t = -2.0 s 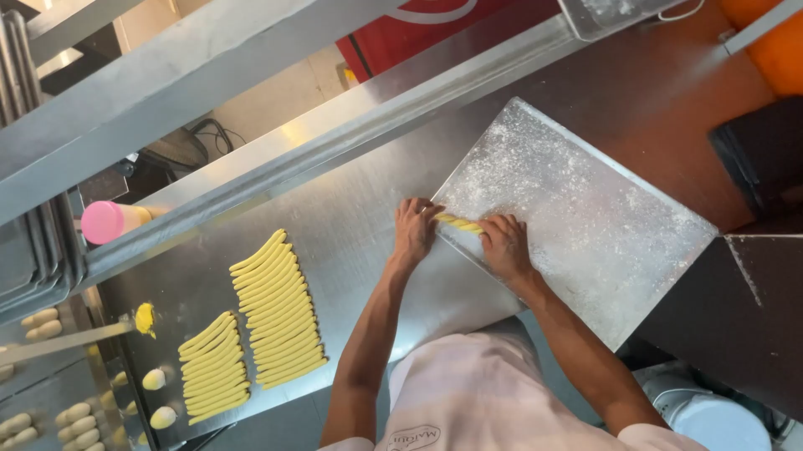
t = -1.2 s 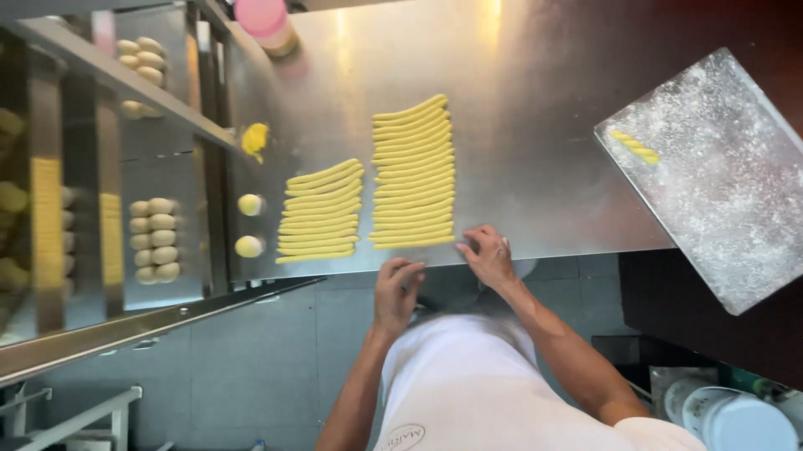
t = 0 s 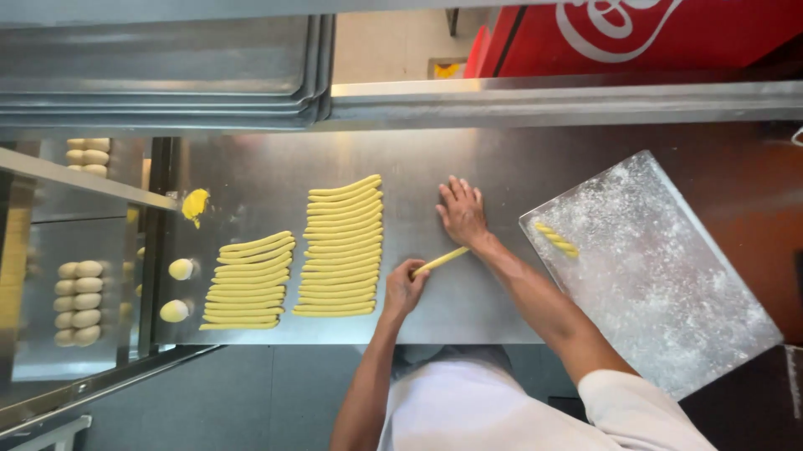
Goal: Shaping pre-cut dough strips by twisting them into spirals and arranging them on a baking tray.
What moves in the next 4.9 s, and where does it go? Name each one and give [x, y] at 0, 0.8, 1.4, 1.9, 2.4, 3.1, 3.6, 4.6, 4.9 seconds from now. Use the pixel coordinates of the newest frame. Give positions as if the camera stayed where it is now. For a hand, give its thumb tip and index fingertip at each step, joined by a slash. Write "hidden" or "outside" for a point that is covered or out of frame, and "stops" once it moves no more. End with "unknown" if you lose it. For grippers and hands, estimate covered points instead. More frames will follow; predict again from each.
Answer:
yellow dough strip: [443, 259] [443, 306] [432, 225] [443, 241] [460, 295] [461, 289] [462, 293] [477, 278] [474, 288]
left hand: [427, 273]/[424, 264] [403, 304]/[405, 298] [405, 244]/[402, 241] [409, 270]/[405, 264] [413, 332]/[417, 330] [480, 354]/[490, 352] [477, 362]/[488, 360] [471, 352]/[483, 352] [504, 344]/[513, 335]
right hand: [439, 207]/[440, 186] [475, 313]/[478, 308] [444, 183]/[443, 174] [437, 186]/[445, 170] [473, 325]/[496, 303] [476, 260]/[481, 242] [498, 314]/[508, 282] [524, 297]/[524, 291] [510, 329]/[511, 320]

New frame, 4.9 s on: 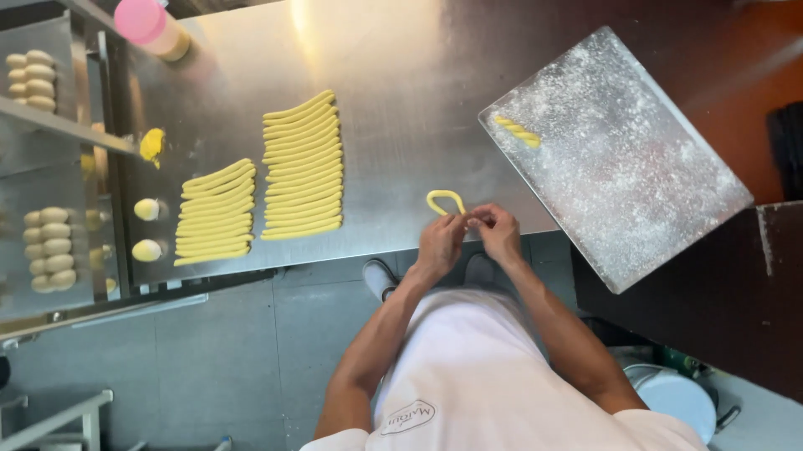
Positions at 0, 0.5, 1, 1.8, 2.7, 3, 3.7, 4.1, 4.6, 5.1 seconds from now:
yellow dough strip: [439, 194] [441, 194] [442, 205] [441, 212] [410, 200] [419, 209] [445, 207] [437, 205] stops
left hand: [464, 230]/[471, 219] [459, 215]/[466, 210] [469, 240]/[471, 244] [455, 255]/[457, 258] [407, 185]/[405, 180] [387, 191]/[386, 191] [419, 209]/[416, 214] [409, 202]/[411, 210] [402, 196]/[404, 205] [407, 190]/[403, 204]
right hand: [474, 221]/[473, 212] [487, 211]/[481, 204] [445, 207]/[444, 189] [439, 193]/[441, 189] [393, 206]/[414, 184] [433, 222]/[443, 194] [470, 208]/[461, 197] [463, 211]/[455, 187] [471, 216]/[467, 193] [482, 206]/[479, 202]

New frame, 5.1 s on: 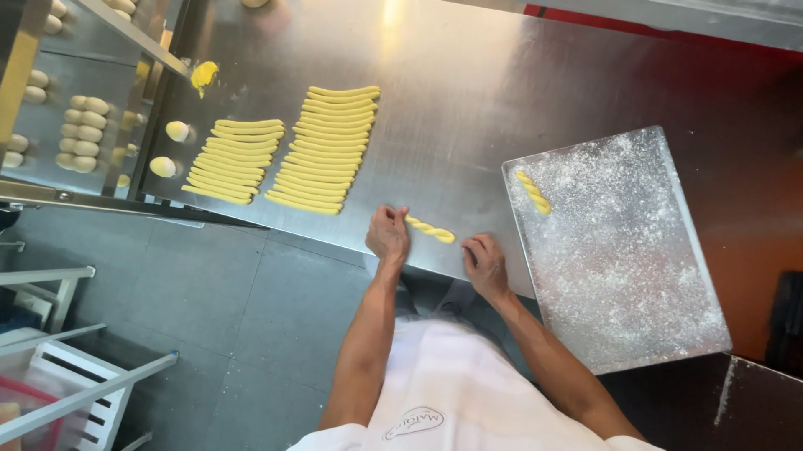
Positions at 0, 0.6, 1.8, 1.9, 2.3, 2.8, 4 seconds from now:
yellow dough strip: [429, 229] [423, 228] [412, 223] [415, 221] [419, 203] [429, 192] [439, 217]
left hand: [404, 207]/[395, 218] [383, 222]/[391, 210] [385, 241]/[394, 213] [389, 245]/[394, 214] [414, 233]/[396, 208] [421, 214]/[411, 175] [414, 211]/[423, 204]
right hand: [465, 250]/[463, 246] [458, 244]/[459, 239] [409, 245]/[431, 227] [418, 235]/[442, 218] [428, 184]/[436, 157] [435, 206]/[436, 179] [445, 231]/[454, 210]

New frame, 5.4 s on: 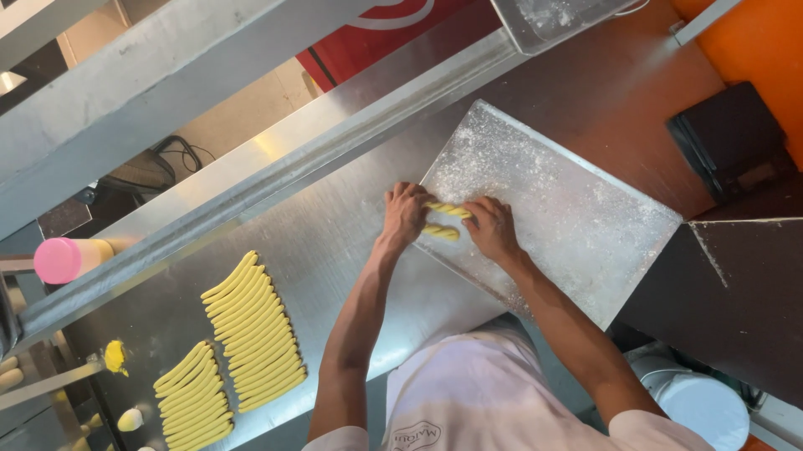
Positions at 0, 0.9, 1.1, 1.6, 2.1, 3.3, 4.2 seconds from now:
yellow dough strip: [274, 395] [274, 395] [274, 395] [274, 395] [264, 370] [369, 334] [326, 280]
left hand: [430, 212]/[435, 203] [365, 297]/[365, 282] [325, 388]/[322, 377] outside [230, 420]/[224, 406] [319, 381]/[313, 365] [289, 323]/[289, 319]
right hand: [465, 223]/[463, 208] [462, 262]/[462, 254] [384, 327]/[382, 322] [271, 409]/[280, 401] [233, 419]/[219, 416] [382, 366]/[376, 347] [290, 268]/[288, 242]

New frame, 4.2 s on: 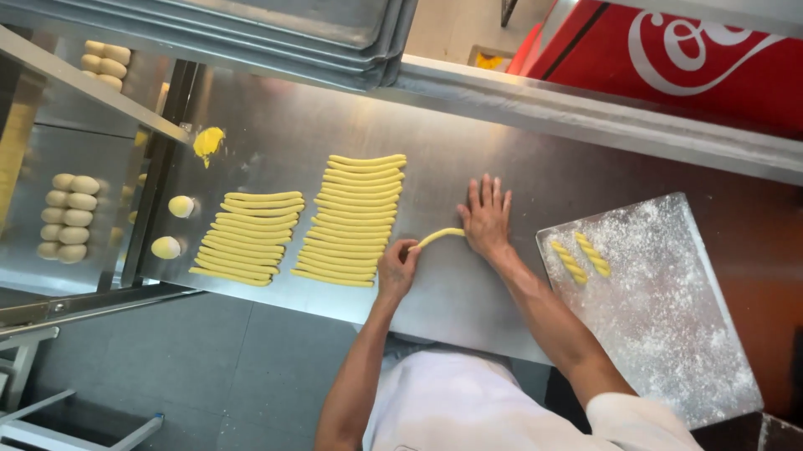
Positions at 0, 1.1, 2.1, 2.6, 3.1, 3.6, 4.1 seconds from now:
yellow dough strip: [440, 233] [466, 315] [464, 318] [439, 306] [458, 300] stops
left hand: [419, 248]/[416, 244] [423, 363]/[431, 363] [469, 352]/[476, 348] [435, 333]/[443, 328] [435, 306]/[431, 299] [441, 299]/[438, 297] [437, 289]/[434, 290]
right hand: [459, 205]/[472, 183] [489, 360]/[503, 342] [503, 360]/[509, 345] [413, 326]/[445, 306] [476, 321]/[475, 312] [483, 325]/[486, 301] [471, 319]/[475, 302]

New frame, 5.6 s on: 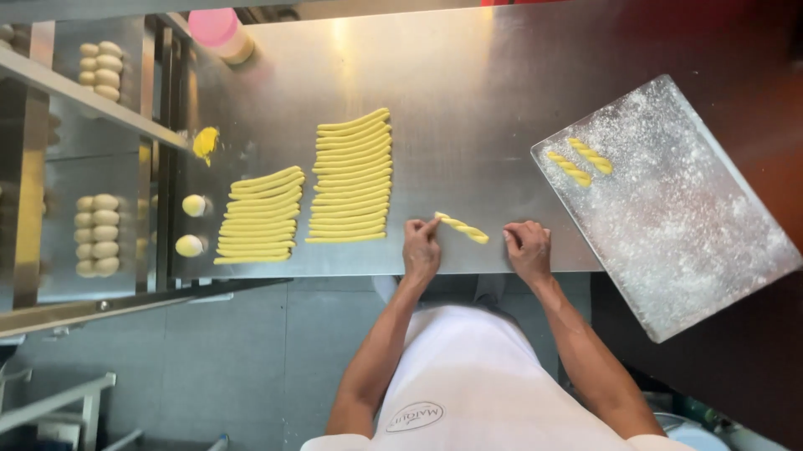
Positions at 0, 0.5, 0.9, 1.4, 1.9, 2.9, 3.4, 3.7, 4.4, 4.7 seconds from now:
yellow dough strip: [462, 227] [457, 228] [453, 225] [452, 209] [465, 189] [469, 212] [492, 201] [630, 140] [637, 128] [637, 128]
left hand: [432, 230]/[439, 220] [423, 227]/[434, 211] [430, 242]/[433, 211] [442, 236]/[431, 206] [466, 201]/[434, 169] [442, 214]/[448, 203] [473, 208]/[477, 199] [610, 137]/[618, 128] [617, 125]/[623, 118] [612, 123]/[620, 114]
right hand: [506, 232]/[506, 230] [492, 257]/[495, 253] [484, 252]/[490, 242] [466, 190]/[481, 166] [475, 151]/[470, 138] [491, 232]/[498, 213] [504, 207]/[506, 198] [636, 159]/[646, 147] [646, 145]/[654, 134] [656, 148]/[663, 138]

